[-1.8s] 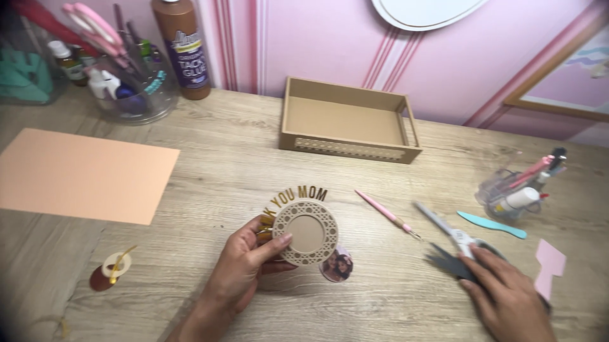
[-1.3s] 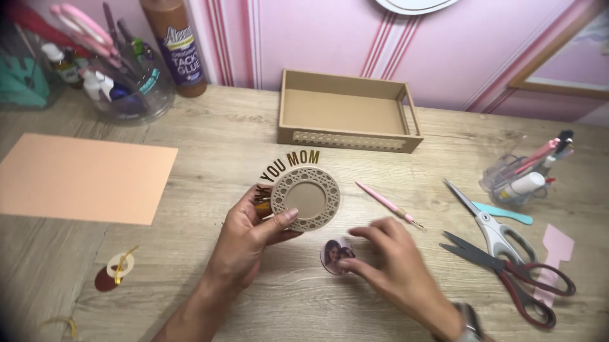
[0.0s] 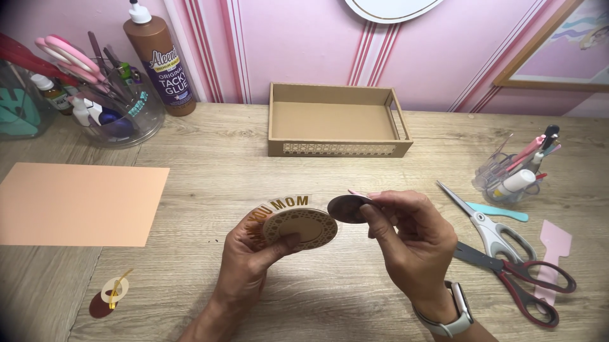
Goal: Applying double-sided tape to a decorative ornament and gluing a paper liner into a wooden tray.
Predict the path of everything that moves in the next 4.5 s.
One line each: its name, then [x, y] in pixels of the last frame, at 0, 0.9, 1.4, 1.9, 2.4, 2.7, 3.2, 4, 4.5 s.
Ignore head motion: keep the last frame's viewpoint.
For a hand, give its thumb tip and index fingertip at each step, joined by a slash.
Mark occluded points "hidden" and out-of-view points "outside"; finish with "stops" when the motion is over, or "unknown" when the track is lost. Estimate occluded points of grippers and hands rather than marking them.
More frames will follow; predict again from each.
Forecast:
round 'Thank You Mom' ornament frame: [299, 229] [301, 228] [293, 224] [299, 223] [301, 226] [302, 225] [301, 225] [304, 212] [308, 198]
small round photo: [350, 209] [321, 219] [297, 225] [300, 222] [302, 226] [302, 225] [301, 224] [303, 212] [309, 200]
left hand: [300, 243]/[293, 212] [303, 239]/[288, 216] [292, 230]/[272, 211] [294, 231]/[275, 199] [296, 229]/[278, 199] [294, 229]/[276, 197] [295, 231]/[272, 196] [282, 217]/[275, 203] [287, 206]/[277, 191]
right hand: [367, 212]/[377, 201] [338, 213]/[341, 205] [325, 215]/[321, 203] [311, 227]/[323, 187] [312, 226]/[322, 190] [309, 230]/[322, 189] [313, 227]/[318, 188] [353, 185]/[348, 181] [334, 209]/[334, 190]

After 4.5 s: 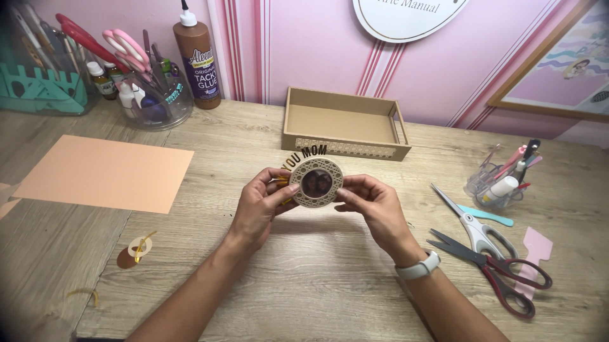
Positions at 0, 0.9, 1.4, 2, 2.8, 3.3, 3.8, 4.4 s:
round 'Thank You Mom' ornament frame: [316, 182] [317, 185] [317, 186] [319, 182] [322, 184] [267, 155] [231, 151] [227, 149]
small round photo: [317, 182] [318, 184] [317, 185] [320, 182] [323, 185] [269, 156] [231, 151] [227, 149]
pink embossing pen: [388, 209] [388, 209] [388, 209] [388, 209] [388, 209] [388, 209] [388, 209] [420, 191]
left hand: [297, 187]/[290, 175] [311, 185]/[294, 167] [311, 185]/[294, 167] [311, 187]/[301, 169] [285, 167]/[284, 154] [250, 157]/[246, 134] [219, 149]/[210, 136] [233, 156]/[227, 134]
right hand: [338, 193]/[339, 178] [323, 186]/[343, 161] [322, 189]/[345, 161] [333, 180]/[344, 160] [342, 181]/[342, 174] [344, 204]/[342, 183] [348, 247]/[345, 235] [426, 211]/[417, 193]

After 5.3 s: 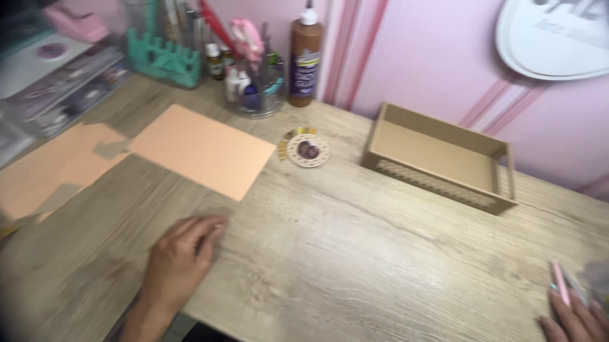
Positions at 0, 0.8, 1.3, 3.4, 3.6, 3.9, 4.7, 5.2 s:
wooden tray: [440, 159] [440, 159] [440, 159] [417, 225] [410, 247] [429, 253] stops
rectangular peach paper sheet: [202, 150] [202, 147] [190, 136] hidden hidden [318, 185] [351, 243] [378, 257]
left hand: [217, 233]/[226, 219] [240, 193]/[229, 175] [228, 193]/[231, 174] unknown

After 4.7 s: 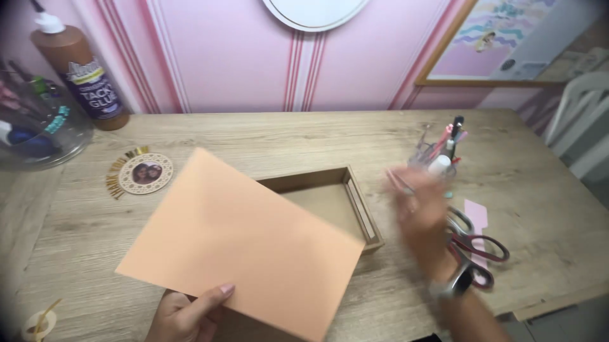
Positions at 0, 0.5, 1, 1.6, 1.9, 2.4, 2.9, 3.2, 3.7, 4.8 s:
rectangular peach paper sheet: [243, 245] [266, 246] [276, 245] [284, 248] [285, 249] [284, 249] [283, 254] [285, 247] [283, 247] [234, 218]
small white glue bottle with yellow tip: [439, 166] [446, 163] [341, 169] [291, 146] [283, 151] [244, 179] [200, 215] [257, 167] [291, 142] [326, 206]
left hand: [229, 283]/[235, 267] [240, 275]/[238, 248] [228, 265]/[227, 235] [239, 269]/[246, 252] [241, 270]/[245, 253] [241, 268]/[247, 246] [241, 267]/[248, 232] [242, 266]/[249, 243] [237, 267]/[236, 245] [188, 258]/[173, 245]
right hand: [393, 186]/[396, 179] [430, 159]/[463, 146] [341, 185]/[350, 156] [285, 146]/[297, 145] [275, 152]/[285, 147] [232, 186]/[241, 178] [181, 224]/[200, 214] [243, 174]/[254, 170] [282, 142]/[298, 150] [319, 204]/[325, 201]

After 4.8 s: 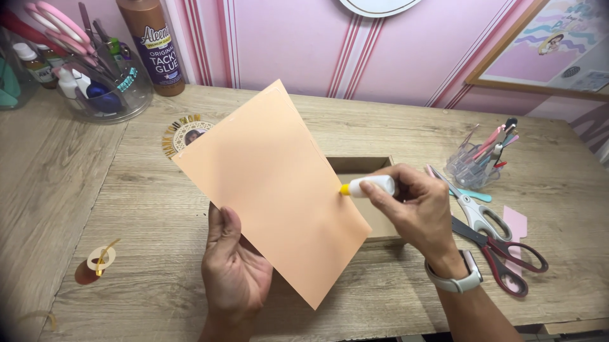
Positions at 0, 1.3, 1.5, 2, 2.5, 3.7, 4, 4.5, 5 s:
rectangular peach paper sheet: [276, 190] [266, 186] [265, 186] [284, 195] [297, 201] [204, 130] [197, 102] [218, 57] [396, 117]
small white glue bottle with yellow tip: [369, 187] [346, 282] [336, 293] [311, 257] [284, 209] [494, 156] [475, 162] stops
left hand: [232, 220]/[219, 207] [213, 202]/[216, 184] [213, 203]/[218, 183] [232, 209]/[243, 182] [248, 212]/[270, 183] [121, 255]/[141, 207] [151, 169]/[156, 121] [283, 158]/[231, 115] [222, 204]/[131, 139]
right hand: [363, 184]/[369, 182] [338, 286]/[341, 275] [326, 299]/[331, 285] [300, 266]/[308, 254] [270, 219]/[284, 206] [478, 154]/[498, 161] [483, 92]/[490, 97] [244, 112]/[314, 18] [439, 132]/[515, 0]

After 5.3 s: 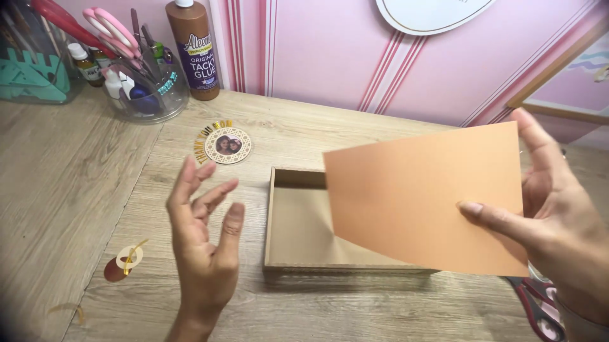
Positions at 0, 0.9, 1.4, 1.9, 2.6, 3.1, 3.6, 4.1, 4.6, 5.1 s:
rectangular peach paper sheet: [433, 198] [370, 220] [366, 216] [361, 220] [356, 225] [350, 223] [347, 231] [344, 223] [351, 225] [351, 225]
left hand: [236, 206]/[188, 161] [275, 228]/[258, 182] [276, 225]/[282, 193] [278, 228]/[281, 194] [283, 226]/[279, 192] [296, 244]/[328, 206] [324, 248]/[322, 211] [385, 268]/[402, 229] [389, 264]/[406, 230] [297, 224]/[296, 218]
right hand: [472, 208]/[519, 110] [424, 215]/[451, 174] [414, 215]/[440, 164] [409, 217]/[428, 166] [401, 222]/[433, 182] [397, 223]/[434, 179] [469, 219]/[523, 154] [432, 242]/[426, 222] [432, 251]/[423, 227] [417, 242]/[409, 212]

